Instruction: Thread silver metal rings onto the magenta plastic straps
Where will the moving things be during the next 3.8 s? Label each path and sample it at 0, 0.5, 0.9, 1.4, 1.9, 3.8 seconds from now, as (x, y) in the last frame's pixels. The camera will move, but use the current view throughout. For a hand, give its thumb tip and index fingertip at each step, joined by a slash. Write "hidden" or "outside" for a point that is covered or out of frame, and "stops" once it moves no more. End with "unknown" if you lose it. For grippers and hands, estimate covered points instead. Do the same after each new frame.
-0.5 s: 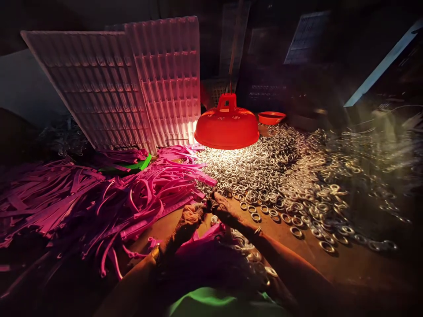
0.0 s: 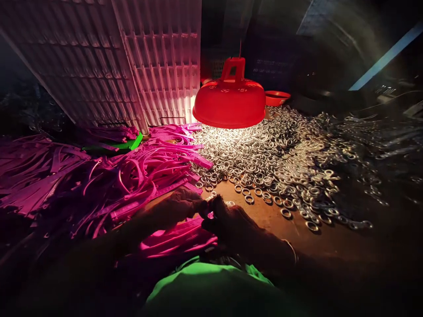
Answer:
magenta plastic strap: (210, 214) (213, 245) (208, 242) (224, 230) (220, 246) (229, 252)
silver metal ring: (211, 199) (216, 207) (219, 214) (222, 221) hidden hidden
left hand: (212, 203)/(202, 213) (218, 245)/(213, 263) (215, 242)/(206, 256) (230, 229)/(226, 246) (223, 238)/(219, 253) (232, 252)/(223, 261)

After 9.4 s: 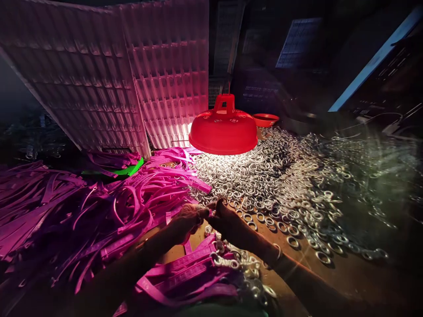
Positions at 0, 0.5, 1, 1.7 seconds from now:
magenta plastic strap: (210, 212) (210, 298) (209, 296) (220, 291)
silver metal ring: (215, 204) (225, 279) (222, 283) (224, 283)
left hand: (214, 209)/(205, 221) (221, 272)/(212, 295) (216, 269)/(213, 293) (224, 294)/outside
right hand: (210, 217)/(207, 214) (217, 285)/(216, 265) (223, 297)/(215, 280) outside/(213, 287)

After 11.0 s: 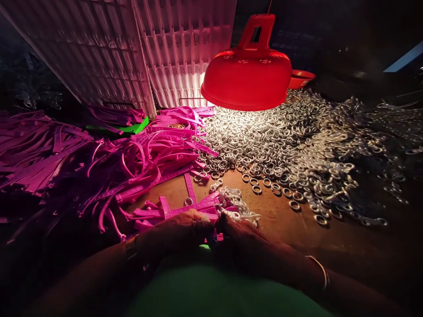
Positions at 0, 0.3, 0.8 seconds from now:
silver metal ring: (219, 224) (217, 229) (217, 235)
left hand: (219, 223)/(215, 243) (218, 230)/(207, 249) (215, 243)/(211, 258)
right hand: (224, 248)/(216, 233) (219, 247)/(216, 241) (213, 261)/(210, 236)

